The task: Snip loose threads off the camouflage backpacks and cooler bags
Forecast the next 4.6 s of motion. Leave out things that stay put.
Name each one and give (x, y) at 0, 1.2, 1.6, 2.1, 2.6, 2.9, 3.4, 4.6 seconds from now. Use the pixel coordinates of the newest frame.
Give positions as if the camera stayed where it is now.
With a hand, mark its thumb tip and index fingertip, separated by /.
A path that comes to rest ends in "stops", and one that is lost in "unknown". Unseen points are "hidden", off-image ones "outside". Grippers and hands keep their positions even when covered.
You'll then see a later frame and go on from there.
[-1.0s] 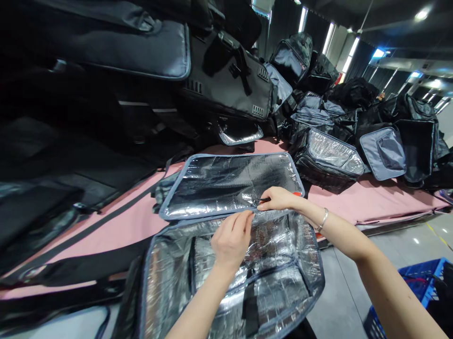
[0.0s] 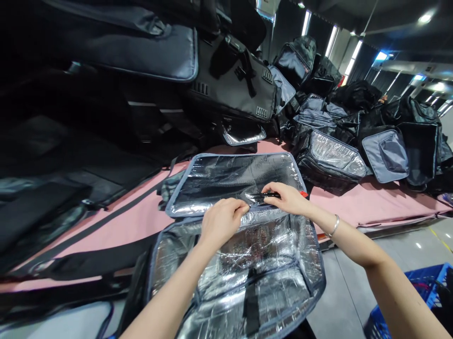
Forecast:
black thread snips with red ribbon: (273, 196) (268, 201) (266, 202) (263, 202) (265, 202) (274, 205) (274, 199) (271, 234)
left hand: (244, 207)/(246, 211) (244, 207)/(244, 215) (244, 208)/(244, 216) (245, 208)/(245, 216) (244, 208)/(245, 215) (244, 207)/(246, 215) (259, 211)/(256, 208) (177, 240)/(188, 234)
right hand: (264, 201)/(263, 195) (264, 206)/(263, 202) (264, 207)/(262, 203) (261, 208)/(258, 203) (261, 205)/(260, 203) (265, 212)/(266, 205) (265, 207)/(270, 208) (275, 219)/(269, 221)

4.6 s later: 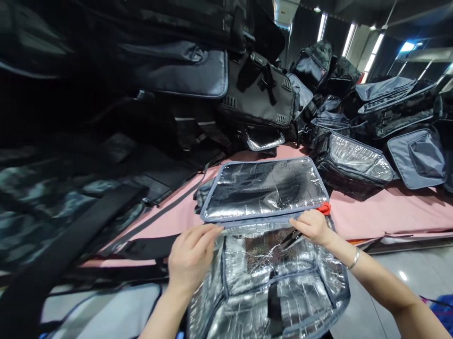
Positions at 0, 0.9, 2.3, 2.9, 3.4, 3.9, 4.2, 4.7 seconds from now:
camouflage cooler bag with foil lining: (268, 248) (274, 250) (277, 258) stops
black thread snips with red ribbon: (293, 236) (307, 227) (280, 208) (284, 224) (280, 224) (278, 221) (268, 215) (229, 224)
left hand: (212, 235)/(222, 231) (224, 227)/(205, 214) (238, 230)/(208, 226) (231, 234)/(209, 224) (231, 236)/(208, 225) (231, 236)/(209, 226) (222, 240)/(207, 231) (222, 241)/(215, 234)
right hand: (297, 222)/(291, 223) (304, 218)/(298, 223) (257, 224)/(263, 228) (278, 228)/(276, 226) (273, 230)/(271, 228) (271, 227)/(270, 225) (263, 221)/(262, 218) (222, 231)/(226, 234)

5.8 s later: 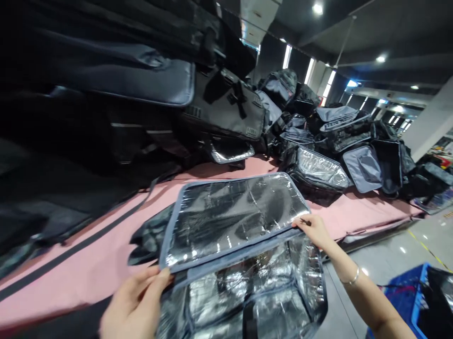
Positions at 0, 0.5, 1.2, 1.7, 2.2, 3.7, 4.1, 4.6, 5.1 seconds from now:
black thread snips with red ribbon: (306, 222) (288, 238) (284, 242) (277, 247) (279, 250) (272, 255) stops
right hand: (295, 221)/(291, 228) (274, 233)/(279, 242) (270, 237)/(277, 250) (277, 253)/(275, 250) (277, 254)/(278, 253) (271, 260)/(270, 257) (276, 260)/(274, 259) stops

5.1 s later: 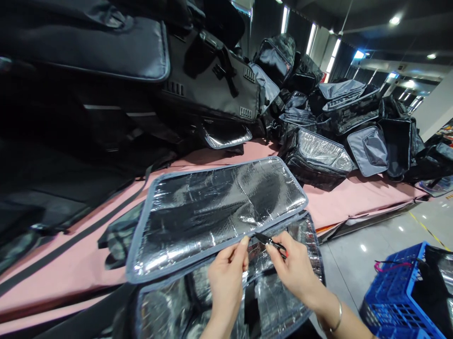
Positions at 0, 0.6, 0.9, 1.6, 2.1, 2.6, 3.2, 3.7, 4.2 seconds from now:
camouflage cooler bag with foil lining: (225, 256) (225, 257) (225, 257) (237, 235) (236, 234) (241, 227) (252, 231) (236, 241) (227, 252)
black thread snips with red ribbon: (270, 243) (268, 242) (266, 243) (303, 243) (312, 202) (311, 201) (315, 207) (320, 227) (319, 231)
left hand: (249, 239)/(247, 255) (249, 239)/(247, 256) (249, 239)/(247, 254) (249, 237)/(243, 254) (248, 236)/(245, 247) (247, 238)/(244, 245) (250, 244)/(243, 237) unknown
right hand: (271, 248)/(271, 248) (269, 247)/(269, 246) (266, 249)/(266, 247) (293, 222)/(292, 229) (302, 198)/(306, 205) (305, 200)/(308, 206) (305, 215)/(303, 208) (309, 234)/(309, 218) (309, 238)/(310, 225)

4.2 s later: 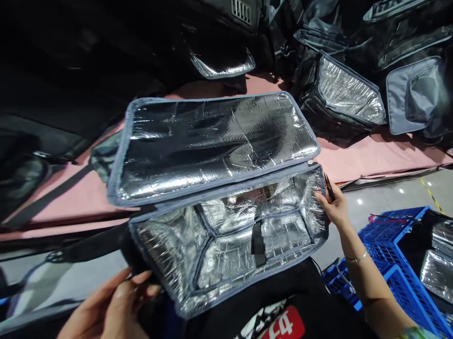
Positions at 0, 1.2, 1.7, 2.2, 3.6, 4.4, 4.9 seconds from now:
camouflage cooler bag with foil lining: (223, 200) (216, 189) (221, 191) (221, 191) (233, 202) (233, 199) (239, 195)
black thread snips with red ribbon: (329, 189) (315, 200) (293, 207) (300, 200) (192, 156) (187, 155) (236, 170)
left hand: (142, 278)/(121, 273) (249, 206)/(253, 212) unknown
right hand: (317, 195)/(319, 181) (310, 204)/(309, 190) (288, 211)/(286, 205) (294, 201)/(289, 200) (162, 154)/(171, 161) (158, 161)/(182, 173) (225, 178)/(226, 182)

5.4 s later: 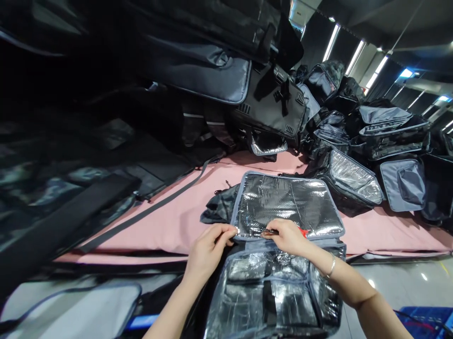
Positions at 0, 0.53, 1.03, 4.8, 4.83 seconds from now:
camouflage cooler bag with foil lining: (282, 254) (281, 253) (283, 253) (311, 202) (308, 203)
black thread snips with red ribbon: (272, 232) (246, 228) (254, 224) hidden hidden
left hand: (234, 230)/(234, 235) (227, 232)/(228, 227) (234, 237)/(236, 234) (271, 209)/(282, 217) (268, 210)/(281, 219)
right hand: (267, 235)/(265, 237) (247, 231)/(242, 231) (244, 229)/(244, 230) unknown

